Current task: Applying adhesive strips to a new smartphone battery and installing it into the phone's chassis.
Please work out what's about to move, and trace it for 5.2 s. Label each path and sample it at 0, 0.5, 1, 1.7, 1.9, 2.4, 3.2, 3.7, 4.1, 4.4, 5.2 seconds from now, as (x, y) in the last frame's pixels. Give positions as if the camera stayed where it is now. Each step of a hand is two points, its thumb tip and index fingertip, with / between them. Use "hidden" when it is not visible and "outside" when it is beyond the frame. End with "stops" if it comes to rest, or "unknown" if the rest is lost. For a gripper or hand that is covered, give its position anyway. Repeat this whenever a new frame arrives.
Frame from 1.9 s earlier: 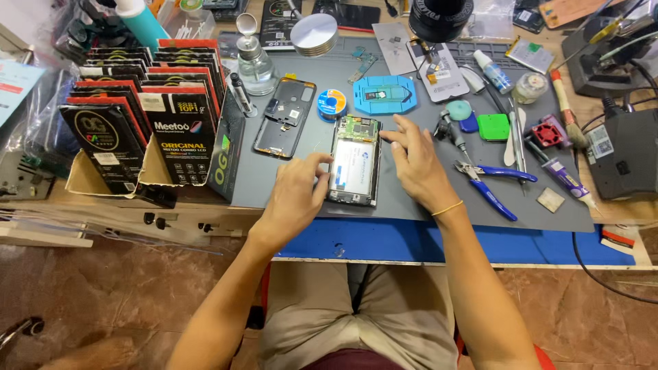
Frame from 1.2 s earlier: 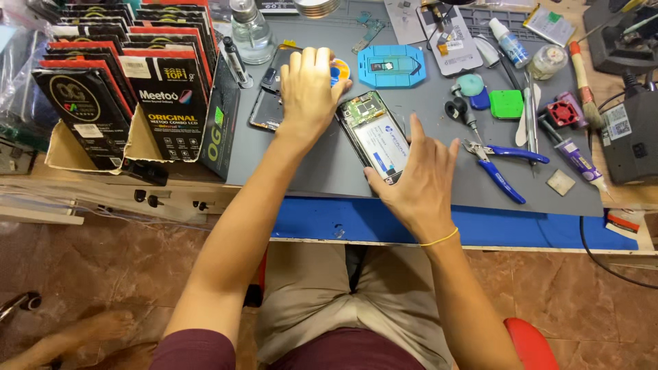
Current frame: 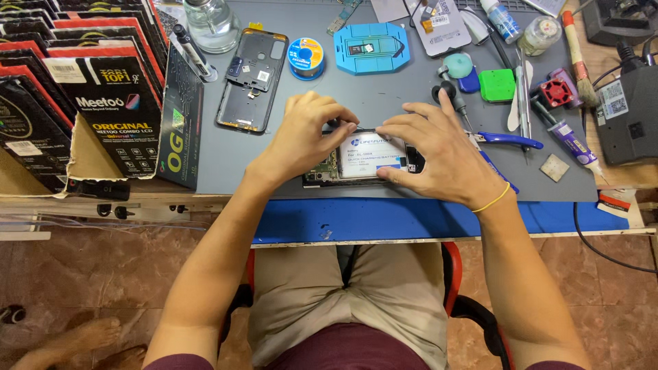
left hand: (353, 128)/(356, 126) (355, 129)/(352, 129) (355, 133)/(352, 132) (327, 126)/(349, 113) (328, 124)/(336, 118) (334, 121)/(345, 121) (348, 145)/(348, 136) (348, 156)/(349, 139) (309, 138)/(317, 126) (326, 128)/(330, 132) (335, 137)/(334, 134)
right hand: (380, 175)/(380, 132) (386, 173)/(390, 124) (378, 174)/(386, 131) (375, 178)/(367, 129) (375, 179)/(363, 130) (373, 181)/(360, 130) (366, 187)/(360, 128) (366, 187)/(356, 131) (362, 195)/(355, 131) (366, 188)/(356, 129) (366, 186)/(358, 129)

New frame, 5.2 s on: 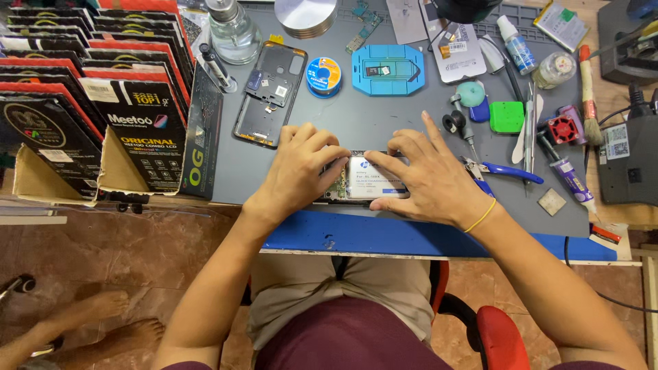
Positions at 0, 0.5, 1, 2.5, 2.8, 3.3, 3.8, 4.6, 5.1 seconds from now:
left hand: (346, 159)/(345, 157) (348, 159)/(346, 159) (345, 165)/(346, 159) (345, 165)/(345, 157) (346, 163)/(348, 157) (344, 167)/(344, 163) (342, 171)/(345, 162) (335, 166)/(343, 161) (318, 163)/(335, 156)
right hand: (371, 208)/(368, 153) (371, 208)/(367, 153) (370, 202)/(363, 147) (363, 197)/(360, 153) (361, 202)/(359, 152) (363, 147)/(366, 152) (359, 153)/(366, 155) (360, 155)/(366, 154) (348, 154)/(354, 154)

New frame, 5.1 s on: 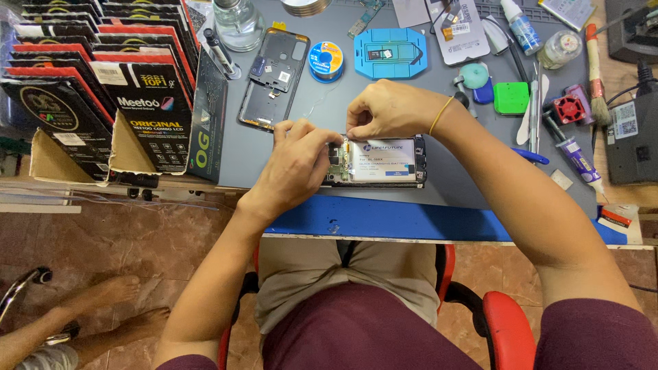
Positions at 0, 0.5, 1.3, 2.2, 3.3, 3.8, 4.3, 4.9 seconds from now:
left hand: (322, 146)/(339, 138) (335, 160)/(341, 157) (334, 161)/(337, 162) (337, 159)/(331, 164) (339, 159)/(334, 161) (357, 153)/(356, 142) (364, 163)/(360, 144) (318, 126)/(333, 99)
right hand: (352, 138)/(358, 138) (350, 136)/(359, 137) (354, 136)/(358, 137) (371, 140)/(366, 138) (376, 141)/(370, 138) (394, 141)/(379, 132) (373, 173)/(373, 138) (448, 151)/(436, 131)

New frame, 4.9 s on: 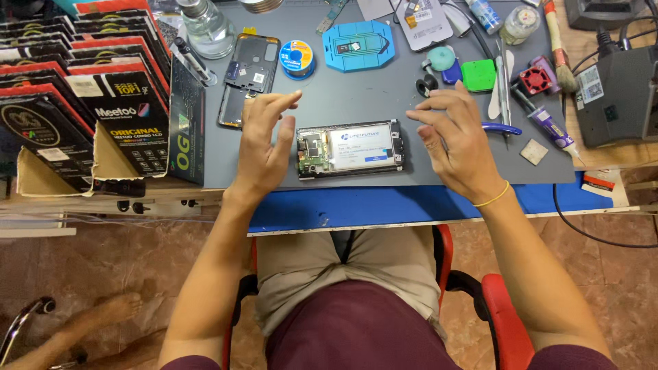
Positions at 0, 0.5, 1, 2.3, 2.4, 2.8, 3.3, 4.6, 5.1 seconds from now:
left hand: (290, 118)/(302, 90) (299, 140)/(302, 147) (282, 144)/(296, 160) (291, 145)/(298, 154) (296, 146)/(301, 153) (304, 148)/(306, 157) (303, 147)/(307, 154) (287, 143)/(299, 157) (292, 145)/(300, 156)
right hand: (417, 130)/(406, 112) (412, 123)/(403, 116) (404, 128)/(398, 125) (391, 161)/(385, 154) (408, 148)/(401, 142) (399, 139)/(391, 136) (404, 136)/(396, 135) (319, 151)/(335, 153) (326, 153)/(336, 154)

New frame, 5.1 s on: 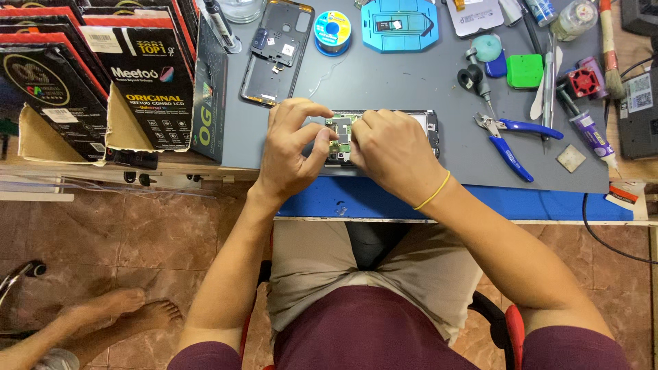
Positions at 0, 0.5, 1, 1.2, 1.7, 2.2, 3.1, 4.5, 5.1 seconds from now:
white smartphone battery: (396, 137) (395, 135) (394, 136) (392, 138) (394, 134) (393, 130) (417, 124) (404, 81) (404, 81)
left hand: (327, 129)/(332, 142) (333, 133)/(340, 141) (334, 131)/(341, 140) (335, 132)/(341, 141) (333, 132)/(339, 139) (336, 134)/(344, 132) (404, 115)/(416, 104) (283, 109)/(279, 125) (269, 115)/(272, 100)
right hand: (355, 141)/(366, 142) (347, 141)/(362, 143) (410, 150)/(412, 144) (378, 155)/(379, 146) (360, 149)/(367, 148) (382, 127)/(382, 124) (426, 135)/(431, 136) (238, 71)/(246, 68) (213, 8)/outside

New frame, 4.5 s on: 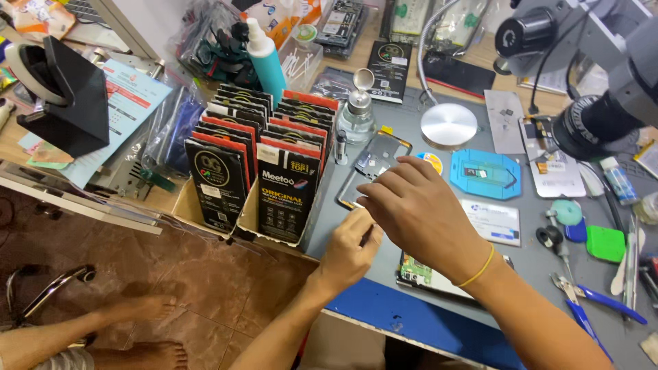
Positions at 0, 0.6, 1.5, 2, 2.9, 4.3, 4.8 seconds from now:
orange and white tissue packet: (280, 12) (280, 12) (280, 12) (280, 12) (272, 12) (271, 5) outside
left hand: (377, 225)/(369, 236) (374, 237)/(381, 228) (262, 181)/(270, 170) (197, 144)/(202, 130) (197, 129)/(205, 124) (179, 131)/(190, 125) (160, 130)/(167, 121)
right hand: (359, 199)/(366, 197) (351, 149)/(349, 130) (293, 88)/(319, 124) (276, 16)/(282, 25) (283, 20)/(291, 7) (267, 43)/(278, 36) outside

